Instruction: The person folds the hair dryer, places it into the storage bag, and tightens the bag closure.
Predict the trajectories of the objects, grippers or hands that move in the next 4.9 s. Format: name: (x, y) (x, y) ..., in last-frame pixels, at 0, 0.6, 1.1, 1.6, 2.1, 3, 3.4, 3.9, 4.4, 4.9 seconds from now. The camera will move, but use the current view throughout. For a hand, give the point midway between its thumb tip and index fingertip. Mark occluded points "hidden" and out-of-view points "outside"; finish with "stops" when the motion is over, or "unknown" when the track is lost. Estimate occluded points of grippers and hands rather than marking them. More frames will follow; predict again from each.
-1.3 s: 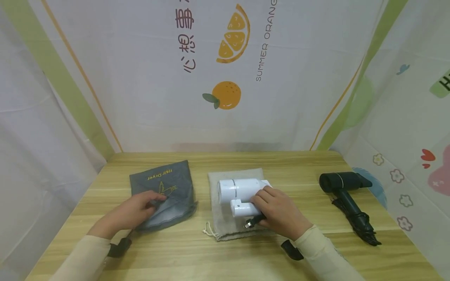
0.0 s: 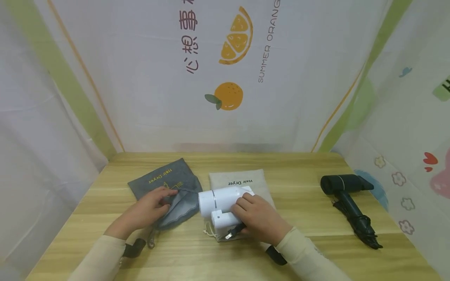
white folding hair dryer: (226, 206) (211, 208) (205, 209) (201, 214) (202, 216) (200, 213) (200, 210) (201, 207) (201, 204) (201, 202)
left hand: (170, 200) (172, 200) (171, 199) (174, 200) (175, 201) (173, 202) (174, 200) (177, 200) (179, 202) (182, 205)
right hand: (233, 221) (219, 223) (212, 224) (208, 228) (209, 234) (206, 231) (204, 229) (201, 224) (199, 221) (197, 217)

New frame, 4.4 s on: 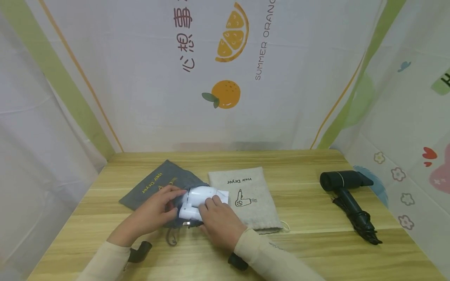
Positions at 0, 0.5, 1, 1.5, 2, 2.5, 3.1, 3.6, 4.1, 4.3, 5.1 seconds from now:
white folding hair dryer: (200, 203) (200, 201) (200, 200) (199, 200) (202, 200) (202, 205) (200, 207) (199, 208) (199, 208) (199, 208) (191, 210)
left hand: (177, 202) (180, 205) (181, 206) (182, 205) (184, 208) (186, 218) (188, 218) (187, 220) (187, 220) (187, 219) (181, 215)
right hand: (198, 221) (196, 217) (194, 215) (190, 214) (191, 216) (198, 197) (192, 197) stops

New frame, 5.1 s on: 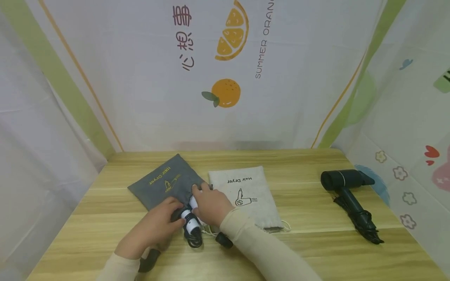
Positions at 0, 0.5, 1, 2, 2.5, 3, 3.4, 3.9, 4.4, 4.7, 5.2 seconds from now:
dark gray drawstring bag: (170, 188) (180, 182) (184, 182) stops
left hand: (181, 215) (179, 210) (178, 208) (176, 215) (176, 214) (175, 214) (175, 218) (173, 222) (172, 226) (170, 230) (167, 227)
right hand: (189, 198) (188, 199) (189, 200) (197, 197) (196, 201) (198, 209) stops

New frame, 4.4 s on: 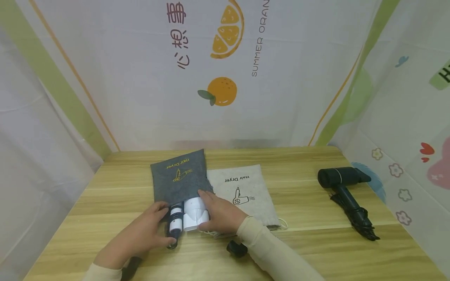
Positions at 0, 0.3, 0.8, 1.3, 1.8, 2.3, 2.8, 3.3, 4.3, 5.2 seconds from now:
left hand: (169, 226) (167, 229) (164, 227) (164, 223) (164, 220) (164, 218) (164, 219) stops
right hand: (195, 209) (195, 209) (194, 207) (193, 203) (193, 199) (194, 199) (196, 203) (197, 202) (198, 203) (198, 208)

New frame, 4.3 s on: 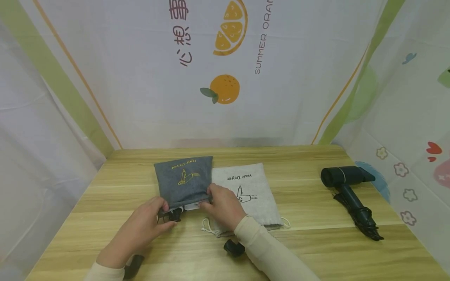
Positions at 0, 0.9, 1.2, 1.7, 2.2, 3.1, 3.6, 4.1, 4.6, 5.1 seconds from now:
white folding hair dryer: (188, 207) (190, 209) (190, 209) (188, 209) (187, 203) (193, 211) (193, 210) (197, 208) hidden hidden
left hand: (167, 218) (168, 221) (166, 224) (165, 224) (164, 228) (168, 218) (170, 219) (169, 215) (167, 210) (166, 205)
right hand: (200, 201) (200, 206) (200, 207) (198, 205) (197, 200) (205, 203) stops

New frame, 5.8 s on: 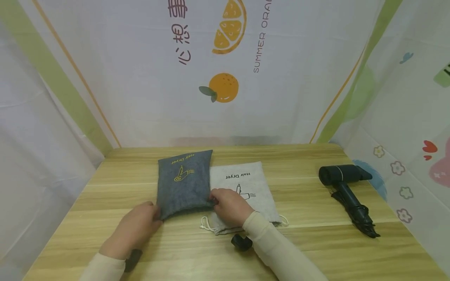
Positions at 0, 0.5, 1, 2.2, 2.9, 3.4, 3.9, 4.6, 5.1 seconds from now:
left hand: (154, 224) (150, 223) (145, 222) (135, 227) (138, 214) (137, 213) (132, 211) (124, 213) (117, 214)
right hand: (209, 203) (212, 207) (213, 203) (222, 208) (227, 195) (229, 193) (232, 192) (237, 191) (239, 191)

